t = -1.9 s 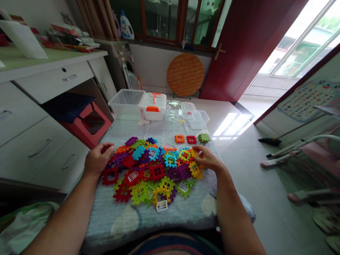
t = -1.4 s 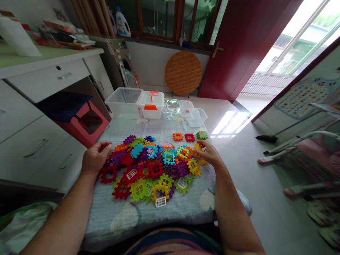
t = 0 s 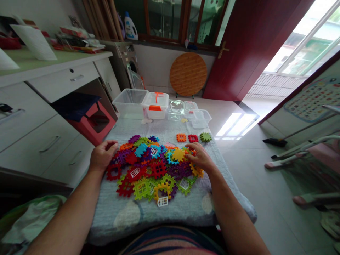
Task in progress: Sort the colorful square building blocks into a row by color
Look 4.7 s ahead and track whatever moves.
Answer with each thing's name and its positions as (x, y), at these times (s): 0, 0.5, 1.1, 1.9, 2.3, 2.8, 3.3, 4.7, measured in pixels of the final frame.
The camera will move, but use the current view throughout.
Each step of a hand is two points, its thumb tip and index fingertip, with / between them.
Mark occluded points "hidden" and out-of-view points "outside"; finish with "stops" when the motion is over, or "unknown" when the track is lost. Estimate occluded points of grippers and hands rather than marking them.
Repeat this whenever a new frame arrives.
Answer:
lime green open frame block: hidden (191, 152) (191, 152) (190, 152) (175, 139) (169, 138) stops
left hand: (117, 144)/(117, 143) (117, 145)/(117, 143) (117, 145)/(117, 143) (118, 145)/(118, 144) (117, 145)/(118, 143) (116, 144)/(117, 143) (119, 141)/(121, 139) (132, 141)/(134, 135)
right hand: (186, 154)/(185, 148) (197, 146)/(195, 145) (193, 149)/(191, 148) (186, 157)/(186, 148) (173, 143)/(172, 136) (169, 142)/(167, 137) (176, 146)/(174, 140) (205, 146)/(204, 145)

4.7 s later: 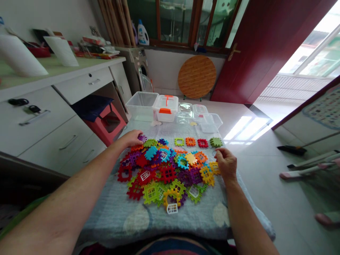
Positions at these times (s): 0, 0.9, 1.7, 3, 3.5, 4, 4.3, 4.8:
purple solid block: (142, 138) (167, 134) hidden (168, 141) stops
orange square block: (136, 148) (136, 148) (136, 148) (136, 148) (136, 148) (136, 148) (136, 148) (134, 138)
left hand: (142, 143)/(144, 137) (166, 140)/(169, 130) (164, 147)/(169, 138) (150, 137)/(153, 132) (150, 162)/(153, 145) (147, 162)/(145, 141) (131, 148)/(133, 141) (133, 141)/(134, 142)
right hand: (217, 152)/(215, 151) (212, 154)/(209, 152) stops

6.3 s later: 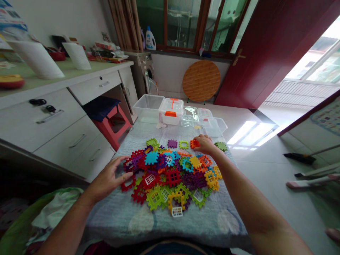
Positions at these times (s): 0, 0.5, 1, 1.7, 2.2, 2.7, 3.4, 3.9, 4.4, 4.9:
green solid block: (152, 143) (152, 143) (154, 140) (176, 156) (222, 144) stops
dark purple block: hidden hidden hidden (131, 164) (138, 159) (135, 162) (131, 163) (123, 160) (128, 161) (134, 161)
left hand: (133, 171)/(130, 158) (149, 144)/(150, 138) (154, 141)/(155, 138) (168, 156)/(173, 158) (146, 159)/(143, 150) (137, 162)/(137, 156) (136, 163)/(137, 159) (131, 159)/(131, 157) (132, 161)/(135, 158) (134, 168)/(135, 155)
right hand: (195, 149)/(194, 143) (198, 147)/(198, 137) (200, 157)/(197, 153) (172, 164)/(172, 151) (222, 148)/(221, 139) (225, 151)/(220, 142) (218, 156)/(215, 149) (212, 159)/(208, 157) stops

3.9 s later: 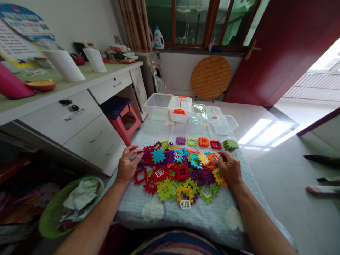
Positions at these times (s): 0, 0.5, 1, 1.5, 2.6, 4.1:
dark purple block: (136, 154) (140, 155) (145, 155) (145, 156) (141, 153) (145, 162)
left hand: (142, 153)/(142, 152) (144, 155)/(146, 153) (145, 161)/(146, 150) (148, 161)/(148, 151) (143, 155)/(141, 148) (150, 142)/(151, 139)

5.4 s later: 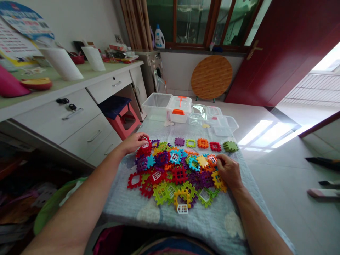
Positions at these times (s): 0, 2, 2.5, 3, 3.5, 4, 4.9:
red block with white window: (144, 143) (146, 136) stops
lime green four-pane block: (163, 147) (163, 147) (163, 147) (163, 147) (163, 145) (162, 147) (156, 167)
left hand: (148, 142)/(150, 140) (143, 142)/(149, 137) (143, 142)/(150, 138) (143, 142)/(151, 132) (156, 149)/(167, 143) (158, 146)/(164, 145) (137, 159)/(142, 149)

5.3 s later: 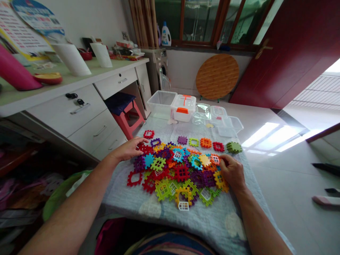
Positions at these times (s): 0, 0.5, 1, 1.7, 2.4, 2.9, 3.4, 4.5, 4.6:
left hand: (143, 153)/(148, 144) (149, 149)/(149, 146) (150, 150)/(147, 146) (141, 153)/(142, 145) (142, 156)/(142, 149) (143, 155)/(142, 152) (145, 153)/(146, 147) (142, 153)/(150, 148) (142, 154)/(148, 149)

